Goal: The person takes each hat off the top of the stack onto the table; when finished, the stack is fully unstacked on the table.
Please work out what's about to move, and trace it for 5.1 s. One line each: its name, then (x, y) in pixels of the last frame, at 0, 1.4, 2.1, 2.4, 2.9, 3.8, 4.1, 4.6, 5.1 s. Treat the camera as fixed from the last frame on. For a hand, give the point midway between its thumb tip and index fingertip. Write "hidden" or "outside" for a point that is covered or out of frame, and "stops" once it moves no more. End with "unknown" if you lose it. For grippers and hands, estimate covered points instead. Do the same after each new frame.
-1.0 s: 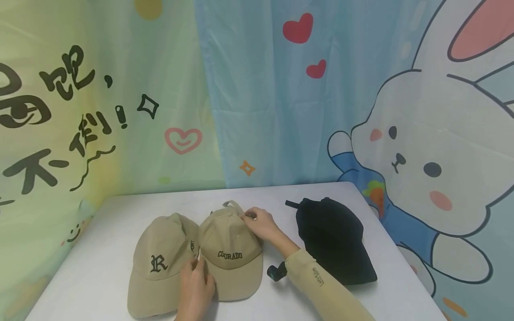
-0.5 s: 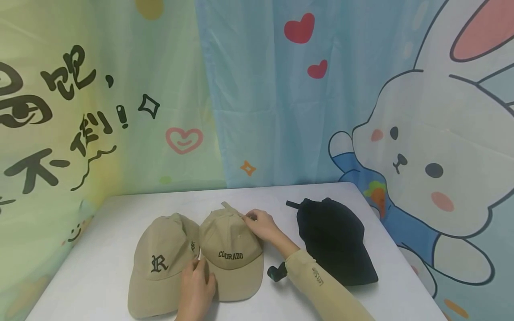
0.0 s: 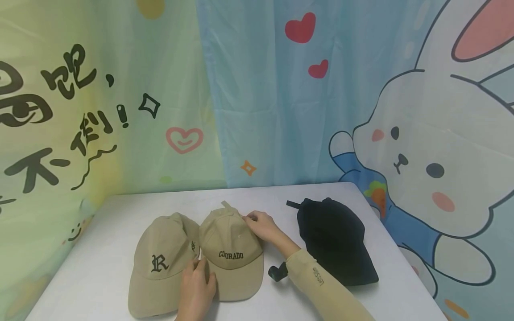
left hand: (217, 263) (243, 244) (280, 237) (291, 245) (303, 254) (317, 259) (319, 258) stops
right hand: (251, 215) (267, 195) (315, 182) (337, 190) (347, 202) (351, 204) stops

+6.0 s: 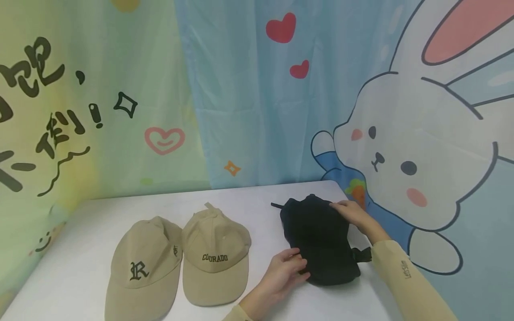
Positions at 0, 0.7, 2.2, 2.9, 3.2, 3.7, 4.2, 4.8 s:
plain black baseball cap: (317, 237) (319, 239) (303, 226) (280, 227) (268, 233) (261, 239) (267, 239) (267, 242)
left hand: (307, 253) (309, 254) (286, 239) (263, 240) (252, 244) (246, 248) (252, 249) (254, 251)
right hand: (337, 204) (338, 206) (320, 187) (300, 190) (290, 195) (284, 202) (288, 203) (288, 207)

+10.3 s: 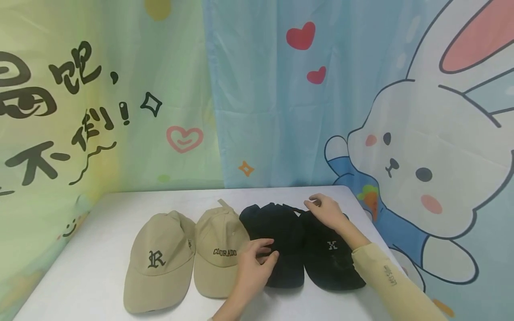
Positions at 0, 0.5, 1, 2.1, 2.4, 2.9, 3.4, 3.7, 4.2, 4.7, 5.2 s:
black baseball cap with white X logo: (332, 250) (332, 250) (332, 250) (334, 246) (336, 246) (341, 247) (345, 248) (347, 250) (350, 246) (350, 235) (349, 234)
left hand: (282, 244) (317, 263) (325, 272) (330, 270) (329, 268) (327, 265) (329, 268) (330, 268) (331, 263) (330, 254) (331, 254)
right hand: (313, 199) (332, 196) (341, 207) (340, 211) (341, 212) (346, 212) (348, 214) (350, 215) (353, 211) (356, 199) (355, 200)

